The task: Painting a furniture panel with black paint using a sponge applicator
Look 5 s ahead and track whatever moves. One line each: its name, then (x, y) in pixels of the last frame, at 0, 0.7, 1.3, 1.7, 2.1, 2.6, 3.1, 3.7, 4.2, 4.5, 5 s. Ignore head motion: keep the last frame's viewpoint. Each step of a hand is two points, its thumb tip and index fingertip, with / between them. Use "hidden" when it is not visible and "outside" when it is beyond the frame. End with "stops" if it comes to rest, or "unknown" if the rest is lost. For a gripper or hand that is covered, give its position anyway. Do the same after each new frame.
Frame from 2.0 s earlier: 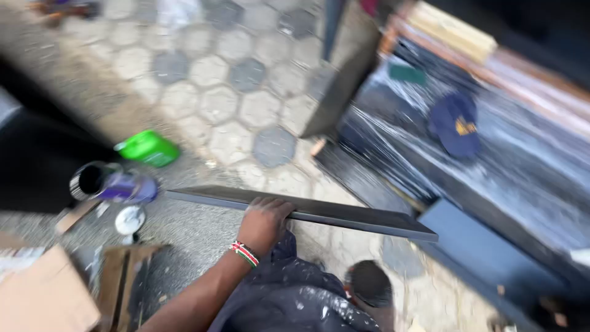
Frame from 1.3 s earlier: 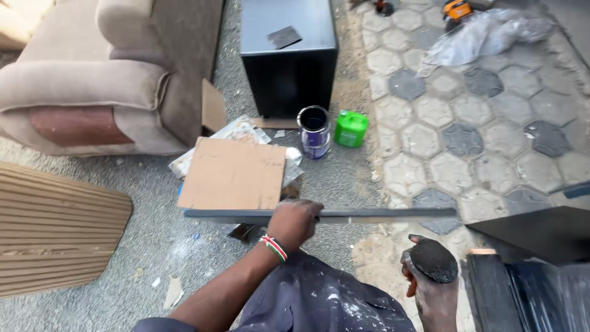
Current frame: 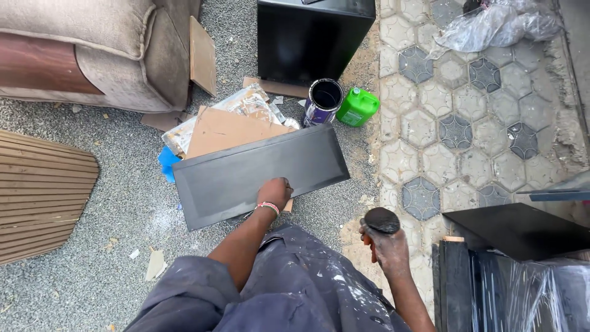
long black furniture panel: (262, 175) (268, 170) (268, 170) (268, 170) (268, 170) (268, 170) (268, 170) (260, 155) (250, 152) stops
orange sponge applicator with black tip: (380, 225) (427, 247) (423, 282) (388, 278) (264, 237) (259, 221) (253, 218) (297, 201) (348, 163) (353, 170) (311, 151)
left hand: (288, 191)/(286, 192) (326, 247)/(323, 251) (360, 298)/(356, 307) (280, 267)/(283, 266) (213, 238)/(216, 237) (204, 222)/(203, 225) (203, 220)/(202, 219) (207, 178)/(209, 172) (352, 170)/(351, 178) (360, 156)/(361, 166) (308, 138)/(316, 146)
right hand: (361, 226)/(362, 232) (409, 254)/(406, 248) (417, 300)/(424, 295) (380, 293)/(387, 301) (261, 250)/(266, 253) (249, 231)/(254, 235) (240, 224)/(243, 229) (284, 201)/(290, 199) (348, 170)/(356, 161) (365, 173)/(365, 168) (375, 125)/(379, 130)

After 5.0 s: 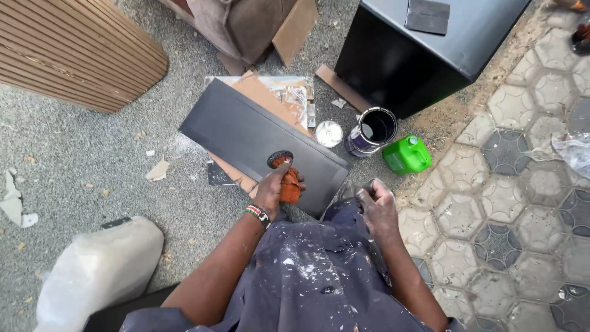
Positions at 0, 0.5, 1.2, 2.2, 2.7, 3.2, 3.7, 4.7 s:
orange sponge applicator with black tip: (286, 175) (339, 129) (383, 70) (216, 184) (193, 152) (196, 150) (203, 150) (207, 153)
dark gray sandpaper sheet: (427, 17) (427, 17) (422, 26) (257, 151) (215, 130) (205, 126) (208, 135) (204, 130)
left hand: (289, 162)/(296, 174) (343, 116)/(345, 126) (389, 50)/(383, 64) (223, 174)/(223, 178) (193, 143)/(197, 150) (199, 142)/(201, 154) (207, 144)/(209, 155) (211, 146)/(211, 157)
right hand: (359, 192)/(360, 200) (388, 114)/(396, 128) (408, 37)/(412, 29) (241, 148)/(252, 144) (197, 129)/(204, 124) (191, 129)/(195, 126) stops

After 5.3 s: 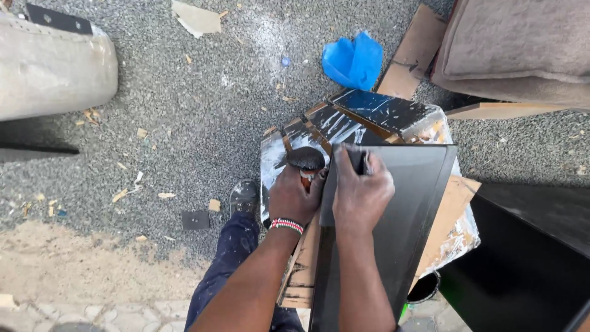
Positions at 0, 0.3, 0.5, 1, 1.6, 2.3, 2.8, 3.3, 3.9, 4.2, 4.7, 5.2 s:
orange sponge applicator with black tip: (306, 166) (305, 163) (306, 161) (281, 157) (279, 170) (258, 159) (243, 169) (279, 168) (307, 164) (308, 164) (305, 162) (301, 269)
dark gray sandpaper sheet: (350, 164) (342, 176) (334, 209) (285, 258) (274, 247) (288, 261) (322, 243) (351, 214) (348, 180) (342, 190) (337, 151) (345, 324)
left hand: (325, 174)/(301, 169) (324, 172)/(300, 168) (322, 174)/(301, 167) (293, 170)/(282, 158) (282, 176)/(277, 173) (256, 166)/(253, 161) (252, 176)/(238, 173) (279, 174)/(272, 169) (310, 172)/(295, 165) (311, 172)/(296, 164) (306, 170)/(293, 160) (305, 277)/(294, 259)
right hand: (346, 156)/(352, 171) (341, 156)/(355, 169) (351, 179)/(352, 186) (289, 224)/(289, 244) (282, 221)/(282, 240) (284, 231)/(285, 237) (316, 235)/(325, 224) (339, 207)/(357, 206) (344, 158)/(352, 165) (345, 168)/(352, 176) (344, 152)/(360, 161) outside

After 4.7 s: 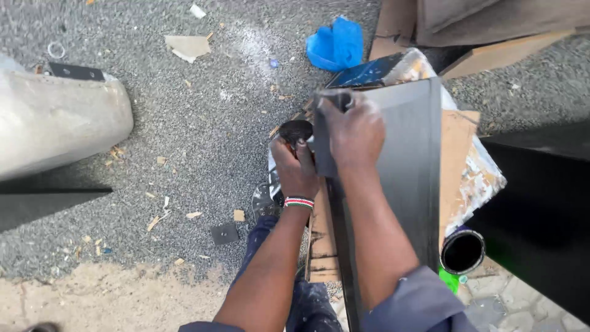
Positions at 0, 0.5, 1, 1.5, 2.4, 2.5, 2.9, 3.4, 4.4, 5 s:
orange sponge applicator with black tip: (295, 136) (306, 224) outside outside outside outside outside outside (420, 249) (430, 265)
dark gray sandpaper sheet: (328, 124) (384, 300) outside outside outside (501, 323) outside outside hidden hidden
left hand: (297, 141)/(285, 138) (309, 229)/(298, 218) outside outside outside outside outside outside (429, 248)/(421, 245) (437, 264)/(435, 262)
right hand: (324, 110)/(343, 117) (406, 320)/(405, 309) outside outside outside outside outside outside (445, 269)/(447, 257) (461, 289)/(462, 270)

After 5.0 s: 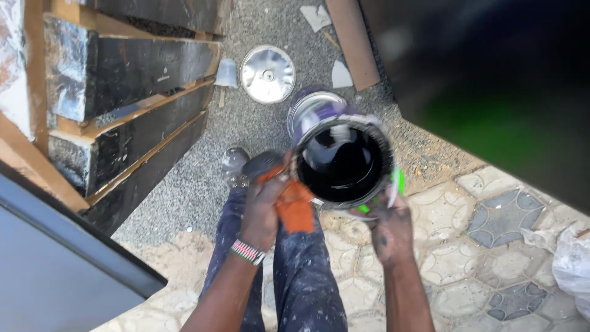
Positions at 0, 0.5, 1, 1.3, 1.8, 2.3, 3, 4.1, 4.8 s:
orange sponge applicator with black tip: (280, 184) (279, 164) (274, 171) (314, 222) (366, 190) (380, 183) (315, 220) (288, 203) (293, 207)
open purple can of black paint: (341, 160) (337, 139) stops
green plastic jug: (396, 183) (396, 183) (396, 183) (379, 184) (375, 182) (376, 183) (375, 211) (350, 252) (356, 258)
small white jug cap: (397, 186) (397, 186) (397, 186) (397, 186) hidden hidden (337, 221) (313, 199) (318, 206)
left hand: (289, 179)/(297, 177) (290, 150)/(296, 158) (290, 165)/(283, 163) (332, 224)/(325, 219) (369, 200)/(359, 201) (369, 195)/(363, 186) (332, 224)/(328, 224) (307, 206)/(303, 204) (310, 211)/(305, 209)
right hand: (369, 211)/(375, 175) (362, 184)/(370, 149) (372, 178)/(381, 155) (384, 204)/(403, 195) (372, 203)/(369, 213) (364, 207)/(366, 203) (377, 218)/(384, 197) (359, 209)/(365, 210) (365, 208)/(371, 216)

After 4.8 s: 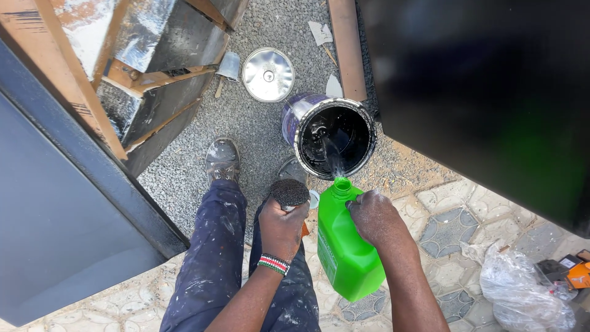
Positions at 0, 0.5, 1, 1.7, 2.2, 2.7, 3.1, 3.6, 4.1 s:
orange sponge applicator with black tip: (289, 197) (327, 214) (346, 183) (317, 205) (258, 173) (296, 197) (265, 172) (271, 166) (272, 162)
open purple can of black paint: (334, 137) (334, 137) (334, 137) (334, 137) (334, 137) (332, 145) (336, 137) (335, 139) (325, 127)
green plastic jug: (348, 243) (359, 214) (374, 187) (369, 188) (352, 189) stops
small white jug cap: (313, 198) (346, 220) (352, 194) (357, 190) hidden hidden hidden hidden hidden
left hand: (306, 202)/(300, 201) (342, 220)/(338, 216) (346, 189)/(341, 190) (334, 205)/(320, 208) (271, 162)/(267, 166) (306, 186)/(300, 188) (274, 159)/(268, 164) (278, 152)/(280, 151) (276, 151)/(283, 140)
right hand: (352, 204)/(355, 214) (357, 219)/(358, 208) (363, 190)/(353, 209) (368, 188)/(364, 202) (359, 187)/(362, 181) (360, 175)/(373, 169) (352, 175)/(357, 164) (353, 167)/(363, 158) (356, 173)/(356, 147)

